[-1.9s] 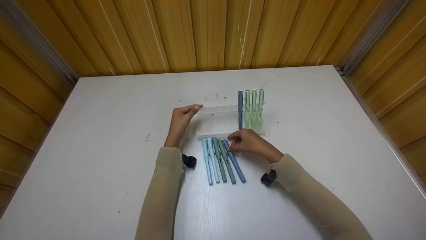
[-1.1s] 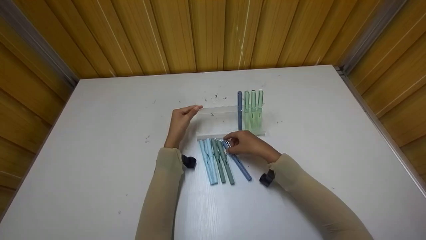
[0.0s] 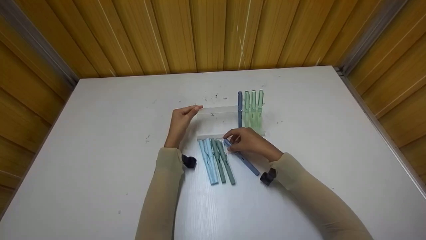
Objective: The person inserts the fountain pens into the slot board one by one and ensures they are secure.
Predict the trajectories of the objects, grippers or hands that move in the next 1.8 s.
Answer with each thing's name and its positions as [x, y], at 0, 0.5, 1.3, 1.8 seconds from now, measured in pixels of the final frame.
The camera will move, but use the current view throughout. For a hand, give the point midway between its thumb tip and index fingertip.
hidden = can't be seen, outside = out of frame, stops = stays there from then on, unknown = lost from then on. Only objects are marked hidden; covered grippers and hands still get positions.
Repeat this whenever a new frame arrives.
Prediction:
dark blue fountain pen: [242, 157] [240, 150] [237, 133] [237, 120]
right hand: [229, 148] [228, 139] [231, 119] [235, 106]

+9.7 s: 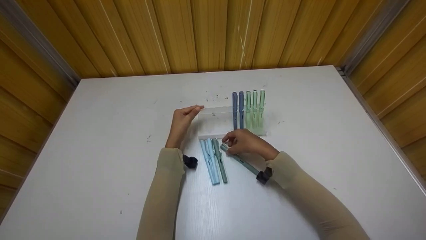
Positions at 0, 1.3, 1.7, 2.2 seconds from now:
dark green fountain pen: [242, 161] [235, 152] [234, 143] [232, 129]
right hand: [228, 151] [226, 138] [227, 130] [230, 114]

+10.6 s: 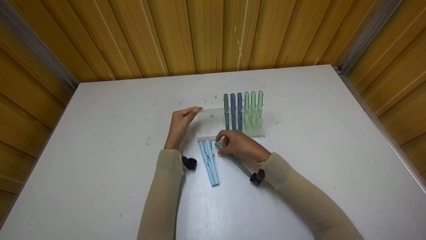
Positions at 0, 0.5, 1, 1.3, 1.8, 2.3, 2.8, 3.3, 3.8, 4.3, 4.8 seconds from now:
dark green fountain pen: [236, 161] [230, 154] [228, 144] [226, 135] [223, 123] [223, 115] [222, 115] stops
right hand: [221, 150] [219, 142] [220, 132] [220, 123] [223, 110] [226, 103] [224, 104] [222, 107] [222, 107] [221, 105] [220, 103]

